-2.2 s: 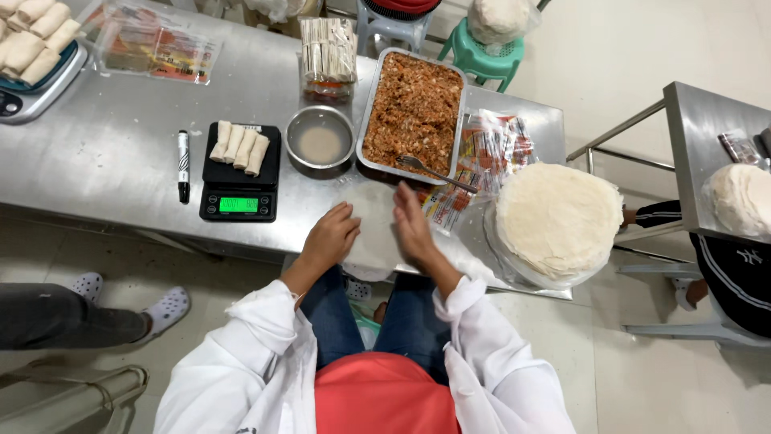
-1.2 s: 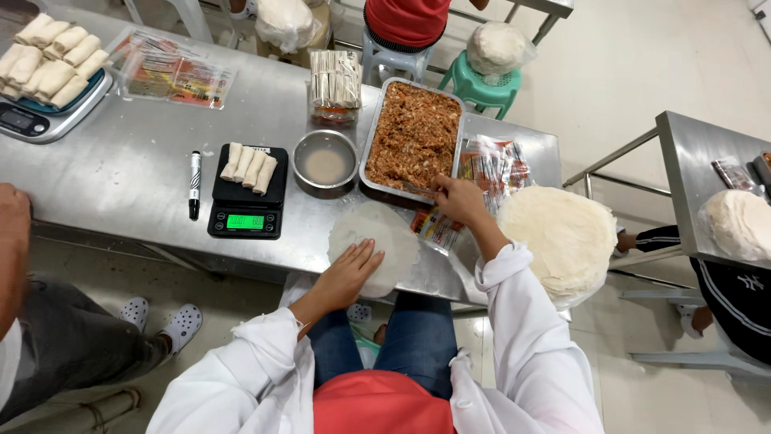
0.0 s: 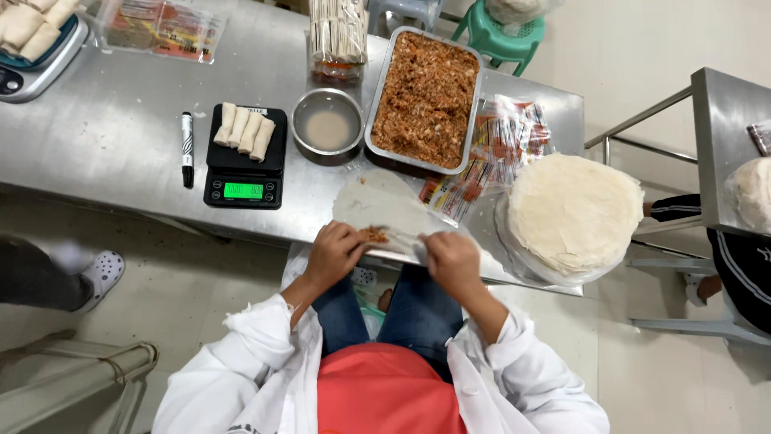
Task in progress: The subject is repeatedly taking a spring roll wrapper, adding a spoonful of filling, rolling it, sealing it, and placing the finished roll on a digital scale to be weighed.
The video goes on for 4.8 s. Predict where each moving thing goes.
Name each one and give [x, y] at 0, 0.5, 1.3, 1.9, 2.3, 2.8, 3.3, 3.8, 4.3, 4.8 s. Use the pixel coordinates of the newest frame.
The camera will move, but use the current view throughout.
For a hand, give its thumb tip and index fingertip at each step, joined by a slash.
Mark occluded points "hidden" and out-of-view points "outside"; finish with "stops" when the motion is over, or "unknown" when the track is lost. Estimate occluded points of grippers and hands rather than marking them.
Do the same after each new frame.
metal fork: [400, 236] [445, 166] stops
spring roll wrapper: [381, 217] [372, 222] [376, 218] [389, 208] [374, 215] [366, 207] [388, 215] [369, 223] [371, 220] [369, 215]
left hand: [368, 242]/[365, 241] [357, 257]/[361, 250] [358, 259]/[360, 255] [375, 210]/[375, 196] [364, 237]/[362, 229] [340, 217]/[338, 217] [363, 225]/[371, 221] [368, 248]/[368, 239] [368, 237]/[361, 237] [372, 231]/[367, 229]
right hand: [429, 244]/[422, 236] [371, 188]/[369, 178] [426, 201]/[415, 189] [403, 199]/[401, 178] [376, 240]/[373, 223] [368, 227]/[356, 217] [411, 233]/[413, 229] [380, 243]/[374, 236] [388, 218]/[386, 192] [378, 234]/[368, 206]

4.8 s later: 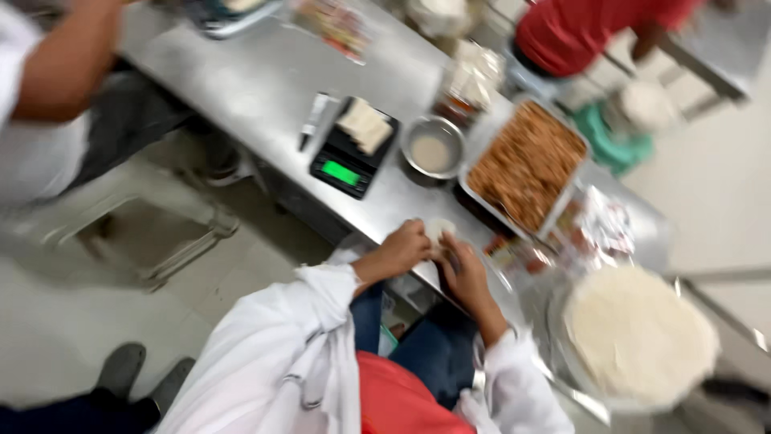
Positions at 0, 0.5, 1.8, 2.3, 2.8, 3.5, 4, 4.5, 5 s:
spring roll wrapper: [440, 239] [439, 233] [423, 244] [426, 234] [402, 272] [335, 101] [359, 101] [367, 103] [361, 110]
left hand: [434, 254]/[430, 251] [438, 243]/[429, 239] [416, 274]/[424, 241] [420, 252]/[432, 216] [399, 267]/[397, 260] [347, 100]/[339, 101] [395, 135]/[362, 82] [405, 143]/[379, 83] [480, 242]/[486, 217]
right hand: [441, 259]/[445, 230] [440, 250]/[443, 224] [445, 249]/[435, 232] [429, 252]/[445, 219] [409, 280]/[420, 253] [441, 249]/[456, 230] [444, 245]/[458, 226] [452, 250]/[466, 231] [586, 323]/[635, 318]

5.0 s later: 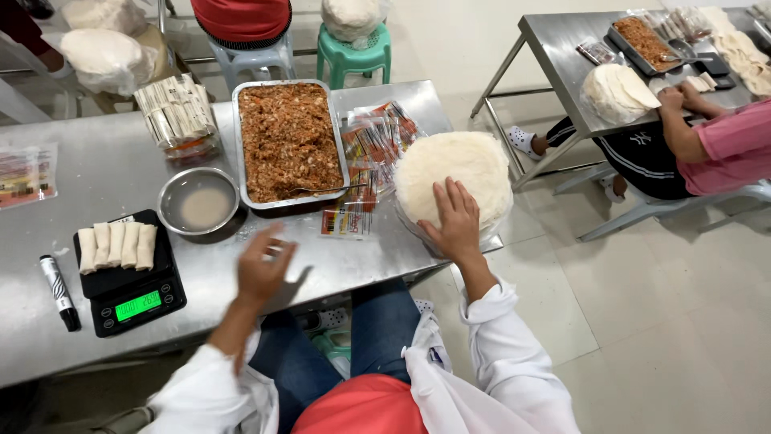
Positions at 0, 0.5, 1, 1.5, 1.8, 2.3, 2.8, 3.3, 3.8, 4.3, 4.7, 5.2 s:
spring roll wrapper: [453, 178] [453, 178] [455, 180] [457, 172] [482, 176] [493, 188] [579, 250] [360, 266] [304, 266] [304, 308] [302, 239] [282, 270]
left hand: [296, 245]/[279, 225] [425, 268]/[399, 220] [372, 267]/[377, 256] [445, 196]/[407, 163] [448, 183]/[449, 175] [443, 171]/[439, 141] [468, 210]/[466, 177] [333, 270]/[327, 253] [275, 247]/[252, 230] [296, 312]/[269, 267] [280, 240]/[284, 237] [263, 309]/[273, 297]
right hand: [417, 218]/[434, 185] [419, 210]/[429, 186] [461, 172]/[459, 179] [485, 173]/[480, 170] [524, 193]/[523, 170] [517, 179]/[518, 176] [609, 255]/[609, 246] [376, 231]/[374, 212] [338, 247]/[335, 236] [308, 291]/[283, 280] [328, 227]/[319, 222] [311, 310]/[303, 294]

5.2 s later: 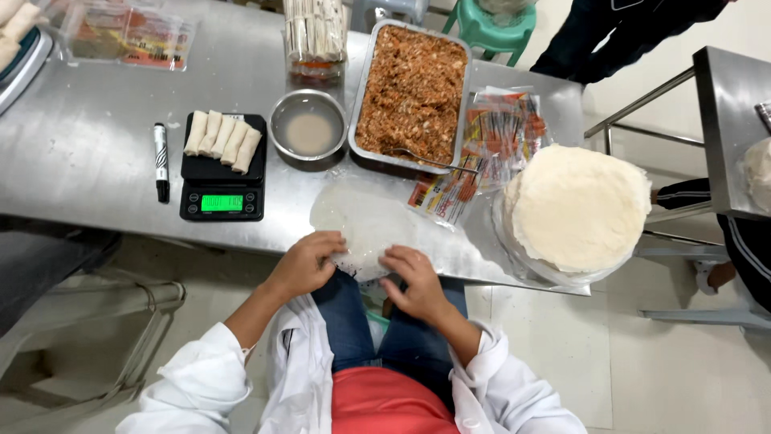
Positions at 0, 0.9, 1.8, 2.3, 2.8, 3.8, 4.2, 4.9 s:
metal fork: [436, 163] [460, 114] [449, 165] [390, 228] [434, 150] [444, 155] stops
spring roll wrapper: [364, 227] [369, 228] [366, 223] [371, 228] [367, 228] [360, 213] [369, 208] [358, 205]
left hand: [334, 257]/[346, 250] [416, 205]/[393, 162] [445, 206]/[428, 161] [375, 255]/[328, 208] [341, 275]/[335, 246] [348, 232]/[346, 221] [346, 230]/[352, 217] [357, 237]/[363, 227]
right hand: [381, 279]/[380, 260] [469, 135]/[472, 137] [453, 173]/[450, 167] [424, 248]/[413, 236] [450, 163]/[445, 159] [361, 234]/[360, 223] [361, 234]/[352, 225] [371, 228]/[365, 191]

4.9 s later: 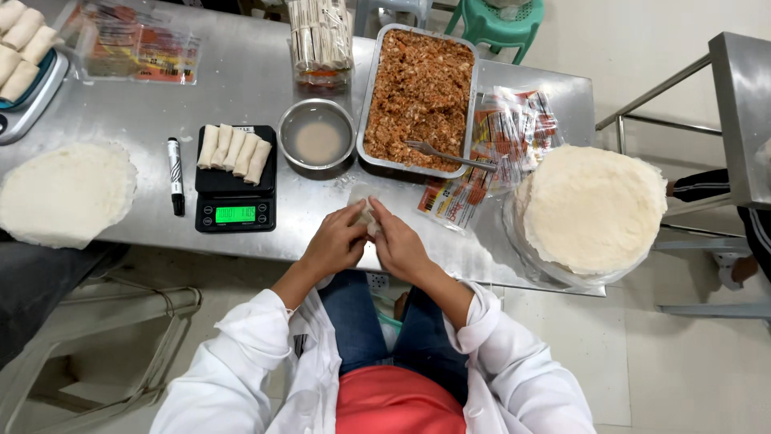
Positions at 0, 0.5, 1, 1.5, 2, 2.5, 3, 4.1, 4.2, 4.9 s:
spring roll wrapper: [365, 209] [369, 213] [366, 209] [366, 205] [368, 200] [342, 233] [344, 237] [333, 227] [329, 215] [202, 124]
left hand: [364, 241]/[371, 230] [364, 232]/[359, 226] [366, 229]/[360, 216] [365, 208]/[361, 209] [362, 204]/[366, 192] [330, 235]/[334, 224] [339, 261]/[338, 233] [332, 237]/[329, 227] [332, 227]/[330, 215] [213, 137]/[195, 127]
right hand: [378, 232]/[371, 196] [388, 209]/[386, 173] [372, 225]/[366, 186] [375, 216]/[366, 184] [372, 210]/[362, 188] [333, 177]/[329, 149] [354, 230]/[335, 221] [350, 251]/[353, 215] [348, 250]/[347, 215] [356, 233]/[355, 202]

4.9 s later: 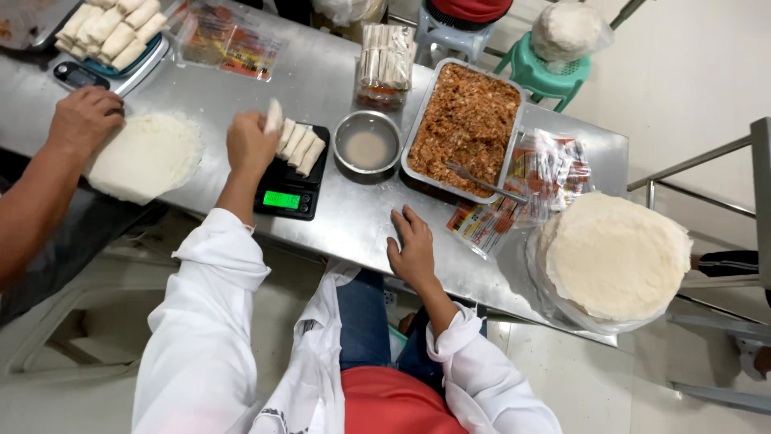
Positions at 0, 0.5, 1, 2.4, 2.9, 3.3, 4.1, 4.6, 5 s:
spring roll wrapper: [273, 118] [276, 135] stops
spring roll wrapper: hidden hidden hidden [433, 240] [429, 247] [422, 264] [419, 257] [432, 229] [433, 242]
spring roll wrapper: [617, 256] [617, 256] [624, 255] [437, 236] [438, 230] [444, 243] [438, 235] [491, 231] [619, 254]
left hand: [280, 131]/[267, 120] [368, 181]/[373, 189] [410, 214]/[416, 216] [413, 262]/[399, 242] [399, 245]/[402, 240] [423, 230]/[416, 225] [410, 224]/[410, 219] [403, 204]/[402, 211] [394, 226]/[395, 239]
right hand: [388, 240]/[392, 211] [411, 235]/[415, 213] [563, 273]/[586, 261] [418, 260]/[420, 244] [449, 253]/[441, 236] [421, 268]/[425, 236] [440, 265]/[448, 235] [531, 229]/[528, 238] [649, 267]/[694, 265]

